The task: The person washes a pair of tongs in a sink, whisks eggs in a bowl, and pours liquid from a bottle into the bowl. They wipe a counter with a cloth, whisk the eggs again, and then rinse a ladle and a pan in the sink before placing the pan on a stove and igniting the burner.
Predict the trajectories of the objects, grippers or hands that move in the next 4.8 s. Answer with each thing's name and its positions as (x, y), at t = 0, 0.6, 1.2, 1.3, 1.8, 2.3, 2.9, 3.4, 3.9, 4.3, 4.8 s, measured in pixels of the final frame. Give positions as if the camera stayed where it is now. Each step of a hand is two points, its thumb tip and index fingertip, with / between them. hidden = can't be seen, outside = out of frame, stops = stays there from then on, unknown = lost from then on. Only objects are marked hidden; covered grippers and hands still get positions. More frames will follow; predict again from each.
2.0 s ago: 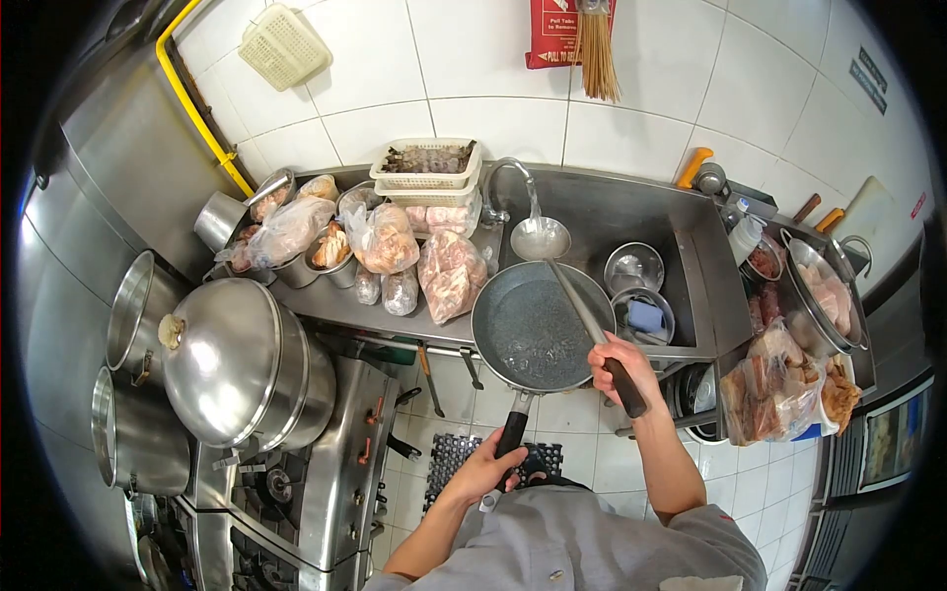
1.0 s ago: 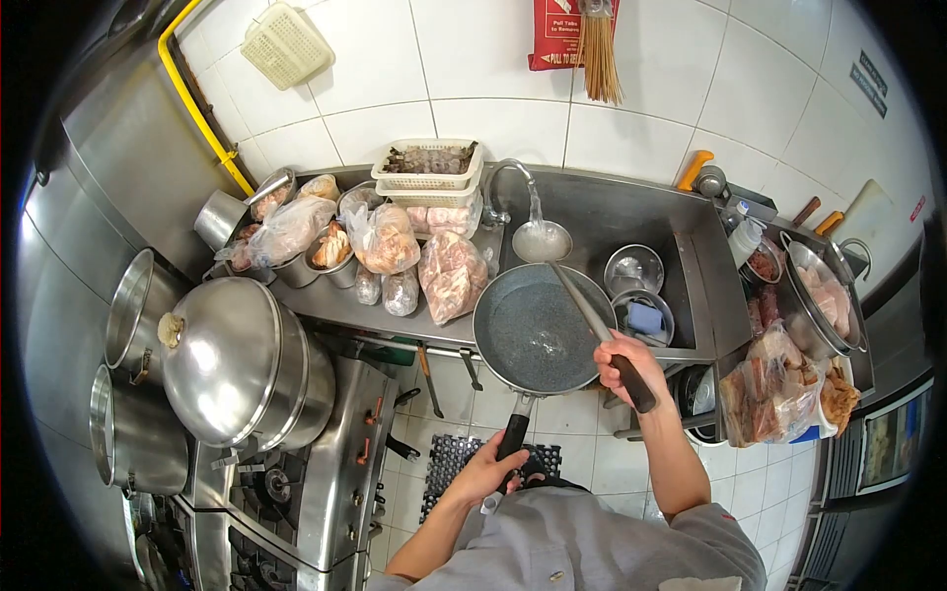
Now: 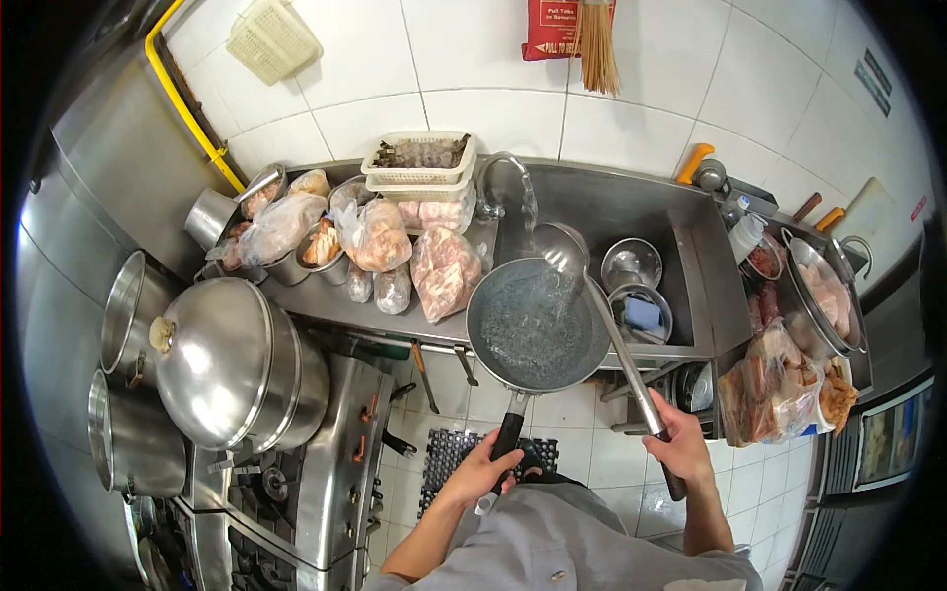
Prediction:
long steel ladle with dark grip: (616, 343) (580, 308) (585, 308) (586, 308) (586, 306) (590, 306) (603, 325) (624, 332) (577, 309) stops
right hand: (646, 438)/(650, 386) (602, 352)/(597, 349) (607, 349)/(600, 335) (608, 348)/(601, 335) (612, 343)/(605, 339) (615, 342)/(604, 331) (646, 389)/(625, 363) (643, 426)/(650, 375) (597, 351)/(590, 341) (598, 345)/(593, 343) (604, 339)/(599, 334)

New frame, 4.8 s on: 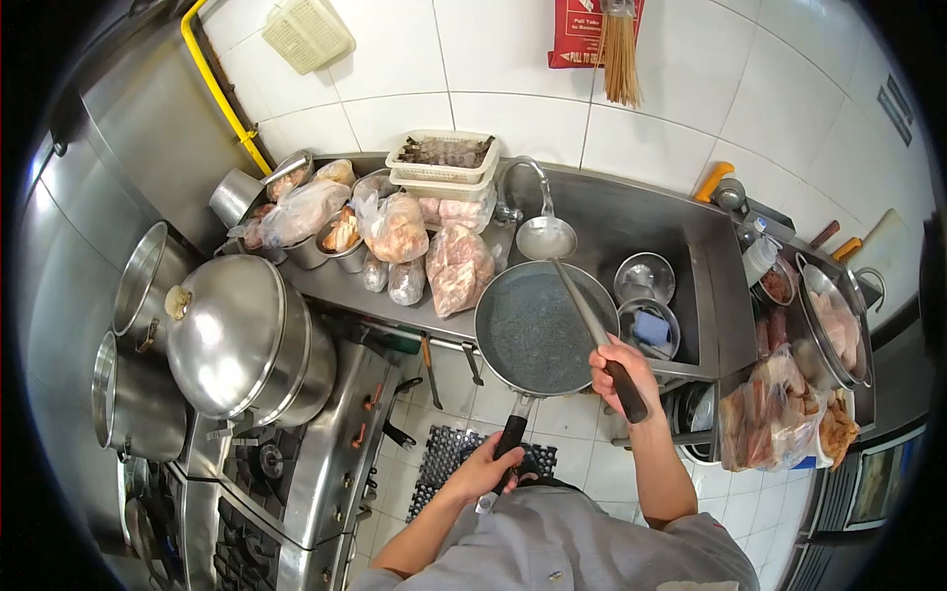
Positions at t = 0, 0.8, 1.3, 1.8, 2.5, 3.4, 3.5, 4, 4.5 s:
grey frying pan with black handle: (545, 331) (547, 330) (547, 331) (547, 330) (512, 374) (265, 550) (253, 554) (231, 552) (232, 554)
long steel ladle with dark grip: (584, 309) (601, 308) (610, 307) (632, 340) (613, 325) (423, 537) (414, 543) (382, 539) (382, 540)
left hand: (523, 452)/(520, 445) (537, 455)/(526, 454) (541, 454)/(531, 457) (538, 457)/(532, 457) (507, 515)/(502, 512) outside outside outside outside

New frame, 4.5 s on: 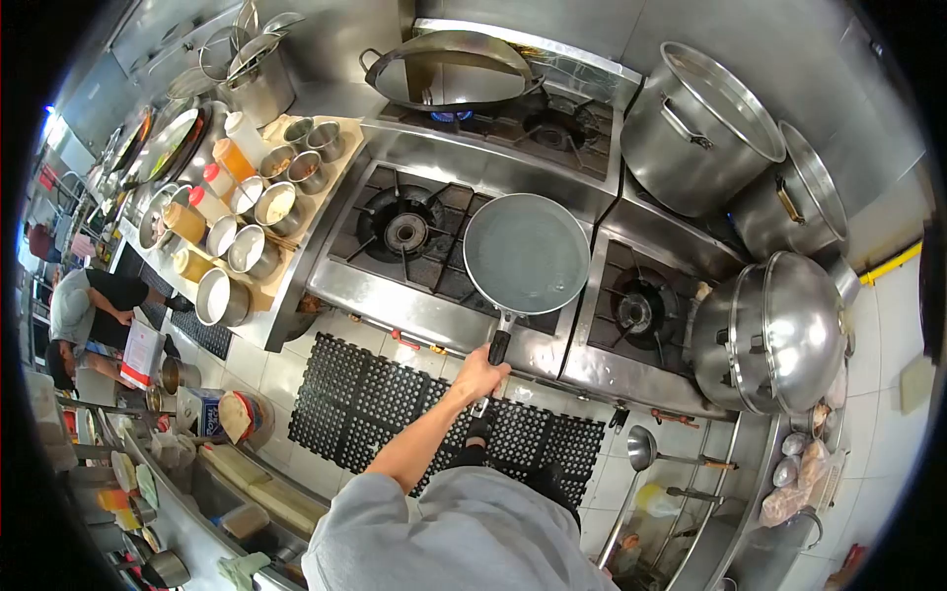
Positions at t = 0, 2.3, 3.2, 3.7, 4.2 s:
long steel ladle with dark grip: (626, 502) hidden (649, 338) stops
purple long-neck gas lighter: hidden hidden (511, 505) (562, 451) (550, 343)

